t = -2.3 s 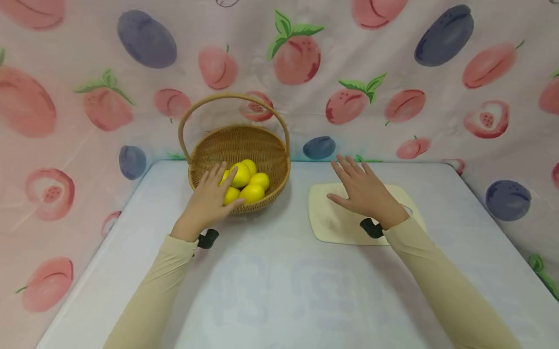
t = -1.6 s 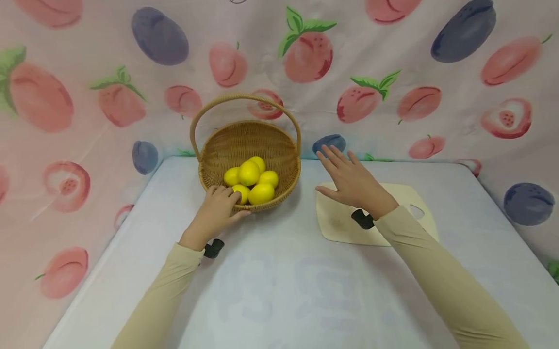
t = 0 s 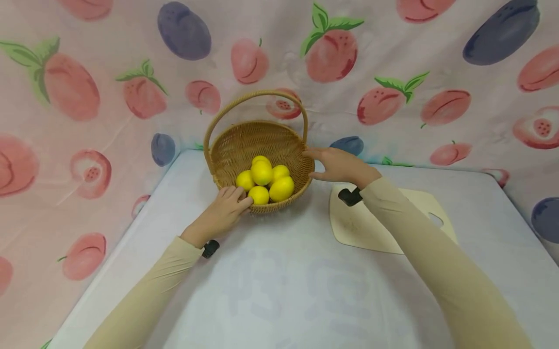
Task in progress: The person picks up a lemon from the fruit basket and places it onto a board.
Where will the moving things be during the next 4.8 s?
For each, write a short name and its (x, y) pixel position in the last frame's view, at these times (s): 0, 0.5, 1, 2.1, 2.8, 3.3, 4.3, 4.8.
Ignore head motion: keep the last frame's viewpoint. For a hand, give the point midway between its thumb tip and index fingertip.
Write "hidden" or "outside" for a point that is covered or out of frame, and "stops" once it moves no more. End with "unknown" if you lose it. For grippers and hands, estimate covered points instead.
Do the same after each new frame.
left hand: (250, 208) (258, 209) stops
right hand: (306, 166) (284, 151) (272, 151) (265, 165) (265, 171) stops

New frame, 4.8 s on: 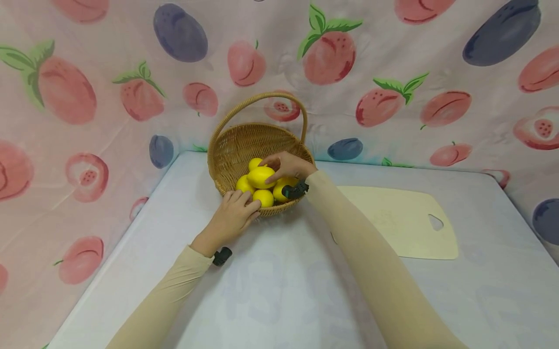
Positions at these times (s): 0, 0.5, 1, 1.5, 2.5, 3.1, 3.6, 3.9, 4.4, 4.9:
yellow lemon: (261, 176) (261, 174) (267, 161) (296, 167) (397, 180) (422, 190) (415, 194) (414, 193) (413, 191) (421, 195)
right hand: (264, 175) (264, 171) (270, 159) (300, 165) (400, 179) (425, 189) (418, 191) (417, 191) (418, 190) (426, 194)

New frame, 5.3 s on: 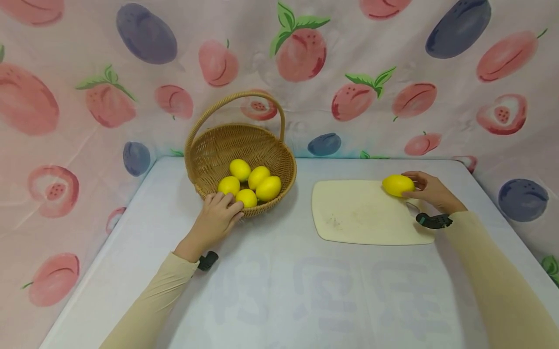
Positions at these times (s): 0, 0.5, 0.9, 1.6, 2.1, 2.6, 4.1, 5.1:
right hand: (400, 184) (401, 183) (401, 183) (400, 185) (403, 180) (404, 163) (268, 174) (269, 186)

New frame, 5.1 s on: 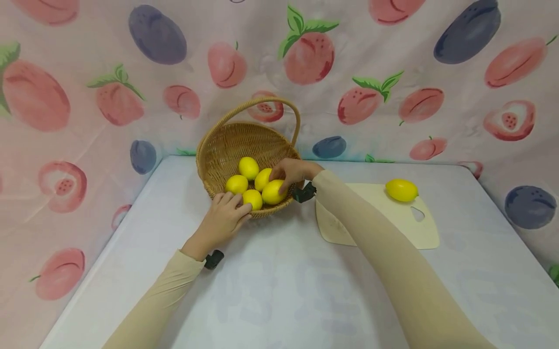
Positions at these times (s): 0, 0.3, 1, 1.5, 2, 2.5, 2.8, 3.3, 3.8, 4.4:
yellow lemon: (274, 192) (275, 194) (275, 195) (270, 182) (268, 169) (284, 160) (302, 154) (326, 164) (336, 174) (335, 184)
right hand: (274, 187) (275, 189) (273, 192) (270, 180) (270, 166) (286, 157) (305, 153) (330, 163) (339, 172) (337, 182)

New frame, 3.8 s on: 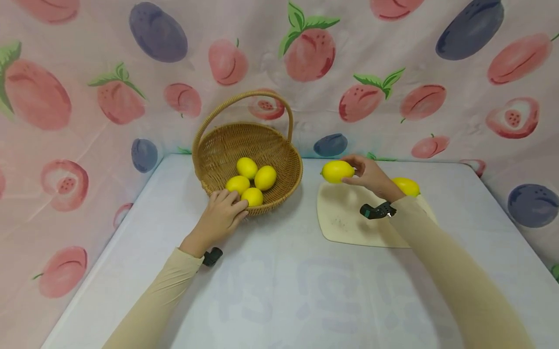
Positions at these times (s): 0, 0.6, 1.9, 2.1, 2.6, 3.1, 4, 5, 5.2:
yellow lemon: (337, 172) (336, 181) stops
right hand: (340, 170) (338, 180) (339, 183) (340, 182) (343, 177) (340, 158) (270, 152) (263, 171) (263, 173)

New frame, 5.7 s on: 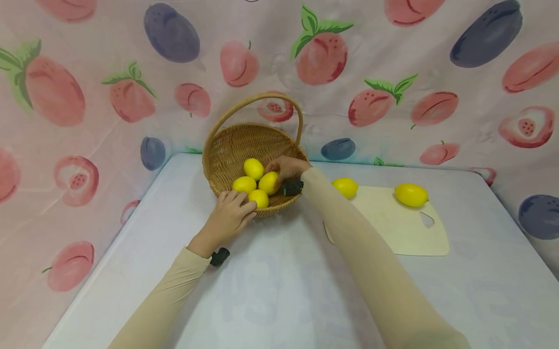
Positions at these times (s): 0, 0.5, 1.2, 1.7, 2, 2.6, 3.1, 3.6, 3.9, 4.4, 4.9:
yellow lemon: (270, 182) (270, 182) (265, 168) (259, 161) (258, 162) (284, 163) (317, 176) (359, 193) (383, 195) (382, 197) (374, 198)
right hand: (271, 181) (270, 181) (267, 167) (262, 160) (263, 160) (289, 163) (322, 175) (363, 192) (388, 195) (387, 197) (379, 196)

